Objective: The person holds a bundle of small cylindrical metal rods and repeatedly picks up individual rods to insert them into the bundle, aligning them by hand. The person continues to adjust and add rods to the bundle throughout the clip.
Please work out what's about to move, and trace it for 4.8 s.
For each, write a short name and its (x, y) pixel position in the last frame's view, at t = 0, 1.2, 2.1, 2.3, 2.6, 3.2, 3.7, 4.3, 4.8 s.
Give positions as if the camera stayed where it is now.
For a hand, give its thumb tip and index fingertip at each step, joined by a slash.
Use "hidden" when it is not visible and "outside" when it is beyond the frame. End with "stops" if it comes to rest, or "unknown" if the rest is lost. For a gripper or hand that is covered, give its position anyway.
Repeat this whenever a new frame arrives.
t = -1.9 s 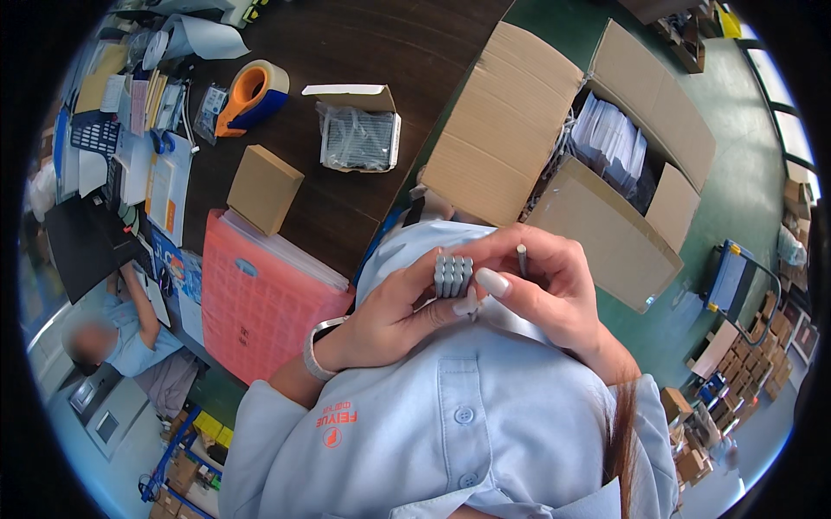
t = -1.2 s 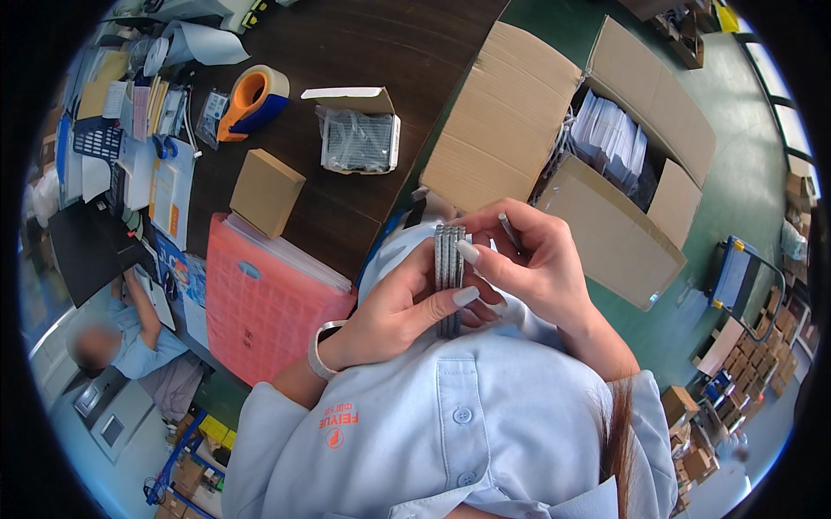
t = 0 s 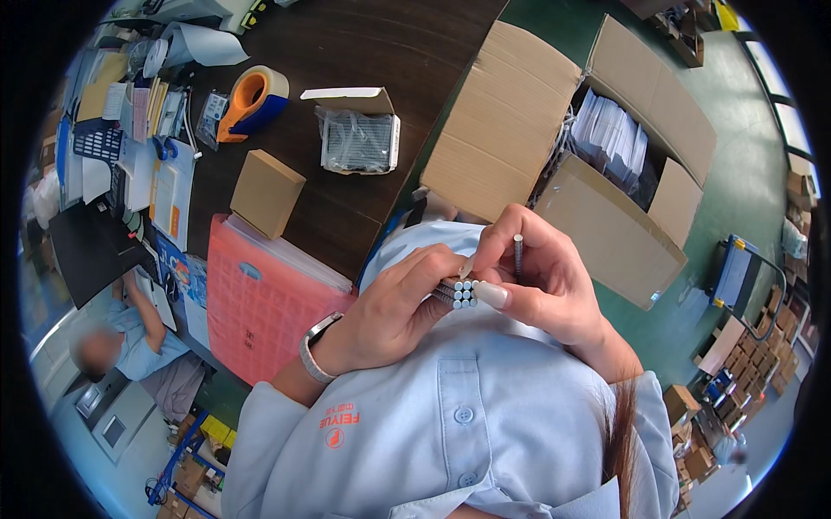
bundle of metal rods: (456, 293) (458, 295) (450, 241) (447, 248) (441, 261) (435, 249) (414, 234) (412, 224) (387, 197)
thin loose metal rods: (518, 253) (514, 257) (508, 230) (501, 231) (496, 234) (467, 231) (472, 220) hidden hidden
left hand: (458, 303)/(465, 273) (463, 306)/(462, 276) (457, 257)/(466, 234) (457, 257)/(463, 237) (451, 263)/(457, 249) (444, 246)/(446, 235) (423, 218)/(430, 210) (422, 211)/(432, 199) (389, 178)/(413, 164)
right hand: (487, 299)/(491, 271) (477, 299)/(489, 273) (469, 244)/(473, 222) (466, 245)/(470, 222) (464, 240)/(467, 233) (461, 230)/(467, 216) (456, 224)/(459, 211) (443, 275)/(448, 267) (471, 249)/(457, 253)

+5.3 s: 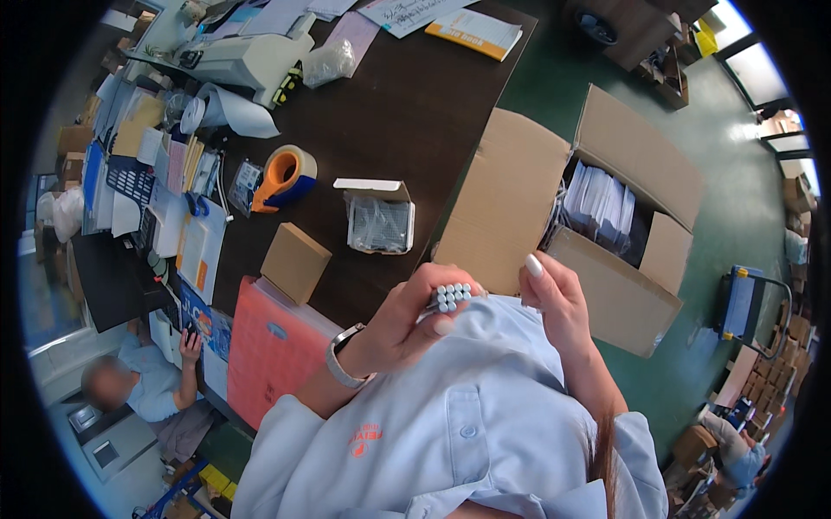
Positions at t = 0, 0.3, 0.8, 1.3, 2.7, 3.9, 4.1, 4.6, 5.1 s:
bundle of metal rods: (448, 298) (481, 310) (499, 325) (507, 334) (500, 330) (477, 303) (422, 273) (433, 290) (438, 288)
thin loose metal rods: hidden (597, 299) (603, 327) (589, 323) (573, 313) (539, 291) (509, 320) (491, 322) (485, 313)
left hand: (453, 332)/(470, 287) (497, 349)/(504, 297) (511, 361)/(526, 303) (513, 362)/(526, 310) (508, 356)/(518, 303) (484, 325)/(489, 288) (429, 285)/(436, 274) (426, 270)/(449, 270) (443, 281)/(455, 265)
right hand: (536, 260)/(529, 293) (547, 297)/(544, 279) (544, 331)/(540, 299) (547, 347)/(523, 315) (525, 340)/(522, 313) (511, 291)/(505, 276) (517, 264)/(503, 272) (500, 281)/(487, 305) (502, 295)/(490, 300)

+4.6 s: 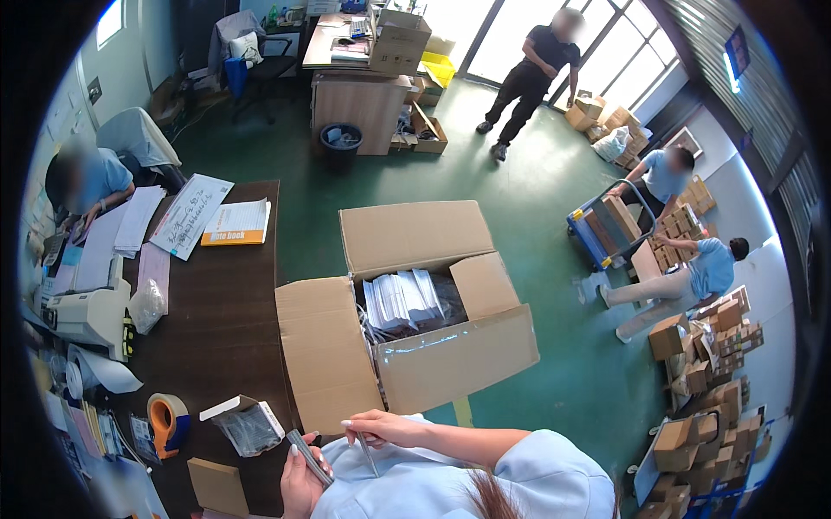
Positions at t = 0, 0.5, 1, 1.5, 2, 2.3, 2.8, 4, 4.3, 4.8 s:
thin loose metal rods: (366, 453) (352, 451) (358, 432) (359, 431) (367, 431) (367, 433) (366, 434) (356, 435) (359, 432) (344, 434)
left hand: (293, 449)/(310, 438) (308, 450)/(309, 433) (310, 448)/(314, 431) (313, 448)/(314, 429) (316, 450)/(319, 430) (318, 451)/(318, 432) (319, 451)/(321, 431) (319, 451)/(321, 432) (318, 447)/(321, 429) (310, 435)/(317, 411)
right hand: (348, 423)/(355, 443) (352, 433)/(350, 440) (349, 419)/(357, 428) (353, 408)/(353, 420) (360, 411)/(360, 423) (357, 412)/(360, 424) (356, 415)/(355, 426) (356, 413)/(351, 426) (356, 413)/(353, 426) (338, 407)/(346, 420)

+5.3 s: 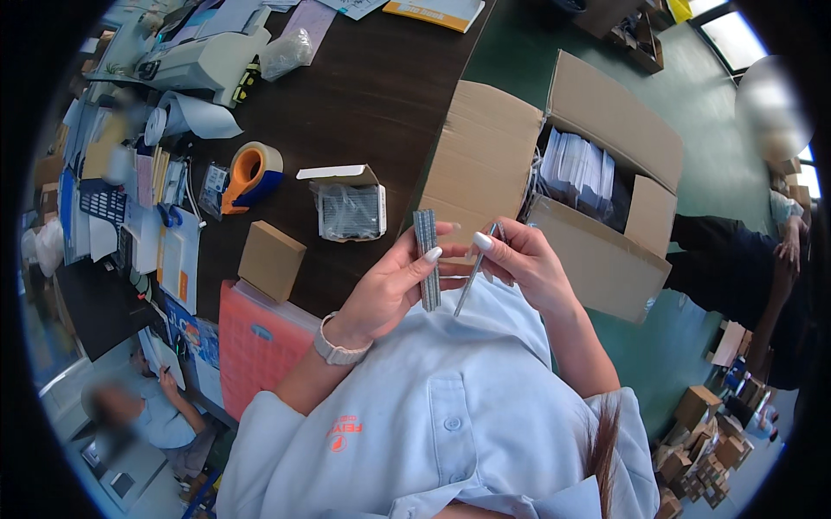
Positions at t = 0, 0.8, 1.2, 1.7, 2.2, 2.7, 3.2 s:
bundle of metal rods: (427, 259) (449, 277) (553, 317) (617, 358) (605, 382) (519, 371) (430, 370)
left hand: (432, 250)/(453, 227) (457, 271)/(471, 250) (561, 322)/(561, 306) (620, 366)/(610, 361) (607, 392)/(599, 386) (535, 379)/(539, 374) (446, 379)/(454, 372)
right hand: (483, 235)/(479, 258) (468, 248)/(467, 264) (572, 301)/(563, 302) (631, 357)/(625, 355) (621, 375)/(617, 374) (563, 348)/(560, 344) (475, 340)/(477, 338)

